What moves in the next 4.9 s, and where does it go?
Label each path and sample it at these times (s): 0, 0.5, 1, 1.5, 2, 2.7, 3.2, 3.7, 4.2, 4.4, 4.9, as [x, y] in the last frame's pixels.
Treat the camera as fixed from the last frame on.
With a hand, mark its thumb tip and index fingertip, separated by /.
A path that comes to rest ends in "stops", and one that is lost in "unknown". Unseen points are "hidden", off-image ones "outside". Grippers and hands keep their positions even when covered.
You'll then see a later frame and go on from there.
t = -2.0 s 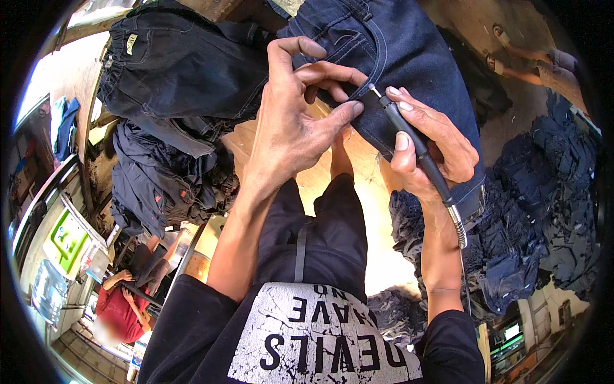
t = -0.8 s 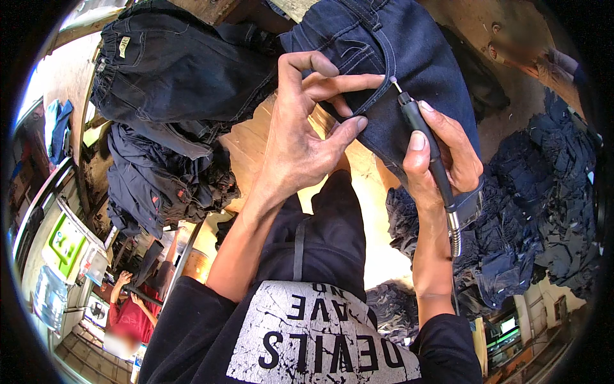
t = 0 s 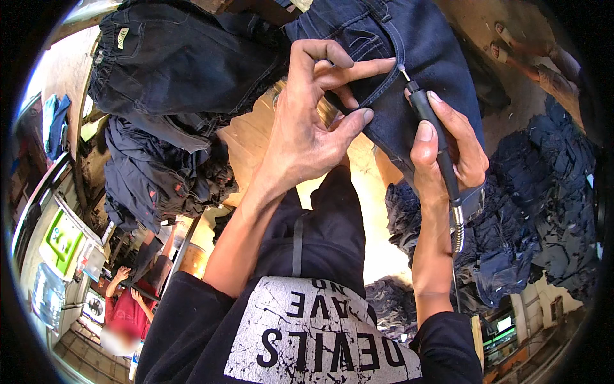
black corded rotary tool: [436, 144] [434, 158] [444, 213] [462, 209] [442, 227] [444, 225] [448, 223] [452, 220] [445, 228] [466, 217] [446, 226]
dark blue denim shorts: [408, 72] [415, 80] [385, 67] [405, 95] [411, 118] [412, 121] [413, 120] [410, 118] [401, 101] [391, 89] [390, 96]
left hand: [369, 112]/[342, 66] [368, 110]/[337, 60] [296, 22]/[213, 0] [431, 179]/[385, 110] [411, 184]/[386, 134] [411, 185]/[384, 133] [410, 185]/[381, 131] [409, 186]/[382, 131] [392, 169]/[382, 136] [379, 146]/[381, 127] [384, 143]/[386, 133]
right hand: [425, 122]/[433, 92] [419, 131]/[422, 105] [437, 178]/[442, 157] [459, 191]/[466, 174] [430, 205]/[434, 194] [434, 204]/[439, 191] [440, 201]/[446, 187] [444, 197]/[453, 183] [436, 211]/[439, 197] [459, 197]/[466, 179] [436, 209]/[438, 196]

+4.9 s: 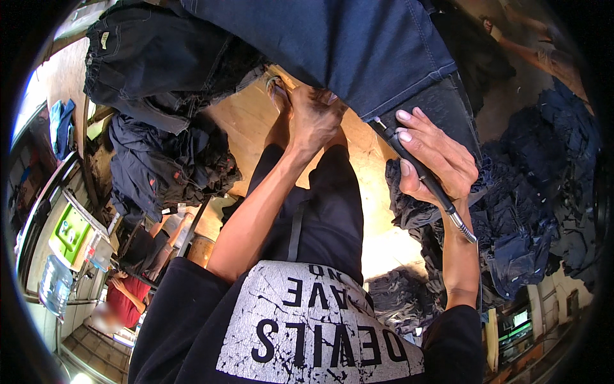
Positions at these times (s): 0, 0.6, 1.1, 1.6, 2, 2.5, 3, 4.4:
black corded rotary tool: [422, 173] [427, 170] [432, 165] [439, 162] [445, 158] [450, 154] [504, 183] [422, 252]
dark blue denim shorts: [341, 40] [340, 42] [340, 42] [341, 44] [339, 45] [337, 45] [310, 2] [249, 163]
left hand: [346, 92]/[347, 82] [339, 93]/[343, 85] [336, 92]/[345, 84] [344, 90]/[345, 80] [344, 88]/[344, 80] [345, 91]/[344, 80] [302, 90]/[276, 49] [300, 221]/[301, 209]
right hand: [405, 152]/[402, 131] [412, 147]/[411, 124] [420, 143]/[421, 118] [426, 138]/[430, 112] [435, 134]/[438, 109] [439, 131]/[443, 105] [527, 159]/[516, 124] [433, 224]/[442, 221]

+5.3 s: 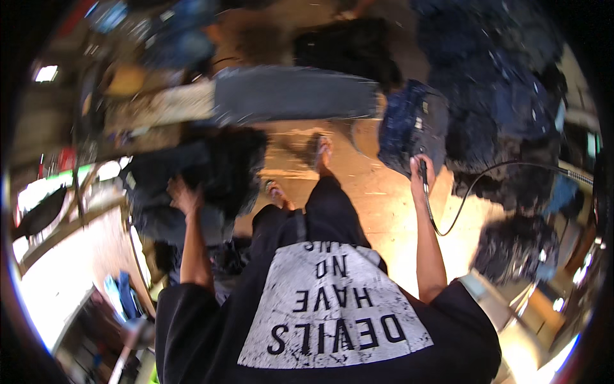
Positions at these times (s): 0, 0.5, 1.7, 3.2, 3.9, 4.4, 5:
black corded rotary tool: [424, 182] [436, 143] [312, 94] [285, 97] [287, 94] [286, 91] [286, 89]
dark blue denim shorts: [422, 125] [422, 125] [272, 100] stops
left hand: [202, 183]/[178, 171] [371, 154]/[375, 145] [259, 104]/[248, 88] [254, 96]/[227, 86] stops
right hand: [413, 159]/[419, 156] [429, 133]/[439, 126] [285, 81]/[285, 76] [271, 101]/[260, 89] [272, 99]/[263, 86] [273, 94]/[264, 82] [272, 92]/[266, 79]

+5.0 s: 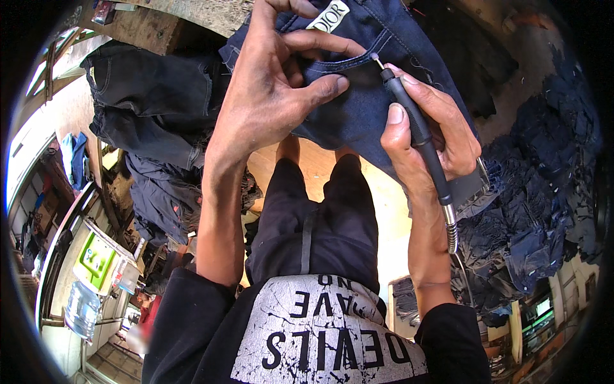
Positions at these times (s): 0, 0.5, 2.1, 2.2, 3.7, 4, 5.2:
black corded rotary tool: [422, 139] [425, 136] [454, 175] [452, 169] [409, 189] [413, 188] [419, 184]
dark blue denim shorts: [374, 84] [376, 84] [264, 51] [264, 51] [302, 80] [306, 80] [311, 80]
left hand: [347, 77]/[311, 14] [350, 78]/[315, 15] [360, 60]/[306, 32] [362, 101]/[321, 83] [338, 128]/[324, 115] [336, 127]/[324, 113] [333, 125]/[324, 113]
right hand: [393, 105]/[406, 74] [397, 101]/[412, 70] [434, 133]/[440, 110] [431, 134]/[436, 113] [387, 160]/[383, 140] [390, 157]/[390, 137] [399, 154]/[399, 133]

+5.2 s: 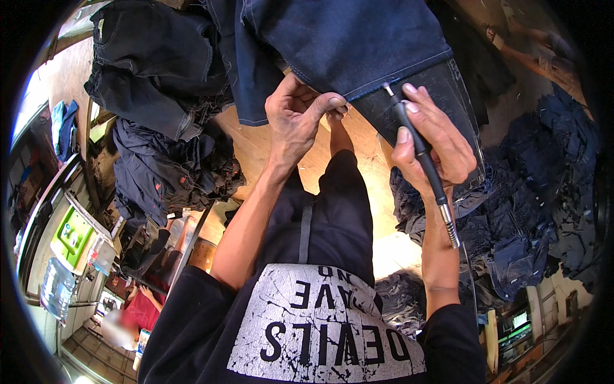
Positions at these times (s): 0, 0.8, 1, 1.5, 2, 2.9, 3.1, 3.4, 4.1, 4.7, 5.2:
black corded rotary tool: [423, 156] [426, 160] [430, 160] [436, 156] [444, 153] [486, 134] [451, 102] [477, 140] [515, 215] [447, 165] [378, 112]
dark blue denim shorts: [326, 40] [340, 44] [340, 44] [342, 44] [342, 43] [310, 1] [310, 3] [324, 47] [465, 178] [372, 24] [344, 11]
left hand: [338, 93]/[330, 82] [341, 85]/[341, 75] [341, 85]/[341, 73] [342, 85]/[343, 73] [341, 83]/[341, 79] [220, 18]/[184, 3] outside [237, 28]/[226, 11] [484, 155]/[484, 150] outside [327, 66]/[280, 8]
right hand: [404, 126]/[407, 102] [410, 133]/[407, 111] [412, 133]/[410, 108] [418, 129]/[420, 104] [431, 123]/[432, 100] [468, 79]/[480, 69] [424, 40]/[453, 36] [471, 102]/[482, 93] [519, 174]/[532, 173] [419, 110]/[429, 98] [346, 74]/[343, 48]

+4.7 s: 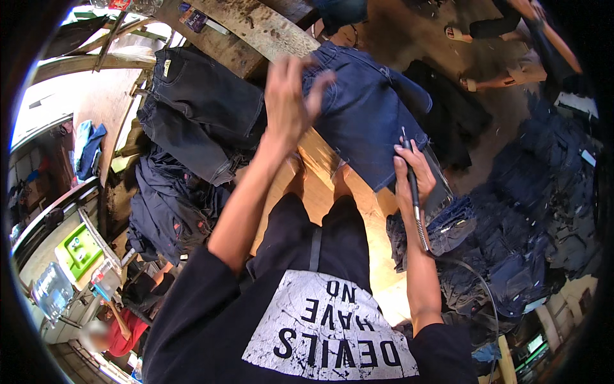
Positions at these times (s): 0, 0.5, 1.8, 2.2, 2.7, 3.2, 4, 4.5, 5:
black corded rotary tool: [413, 184] [368, 157] [361, 153] [363, 150] [365, 146] [368, 143] [367, 137] [412, 149] [412, 174]
dark blue denim shorts: [363, 110] [348, 100] [346, 107] [346, 105] [348, 103] [349, 102] [348, 98] [332, 81] [344, 100]
left hand: [334, 76]/[315, 59] [339, 132]/[314, 96] [332, 133]/[300, 99] [333, 133]/[298, 102] [335, 135]/[299, 105] [336, 136]/[300, 108] [332, 134]/[307, 110] [320, 70]/[304, 42] [372, 140]/[338, 121]
right hand: [392, 154]/[397, 146] [350, 137]/[349, 122] [349, 140]/[345, 122] [349, 138]/[347, 121] [351, 135]/[350, 117] [355, 135]/[356, 114] [356, 130]/[359, 111] [399, 131]/[404, 113] [399, 155]/[401, 141]

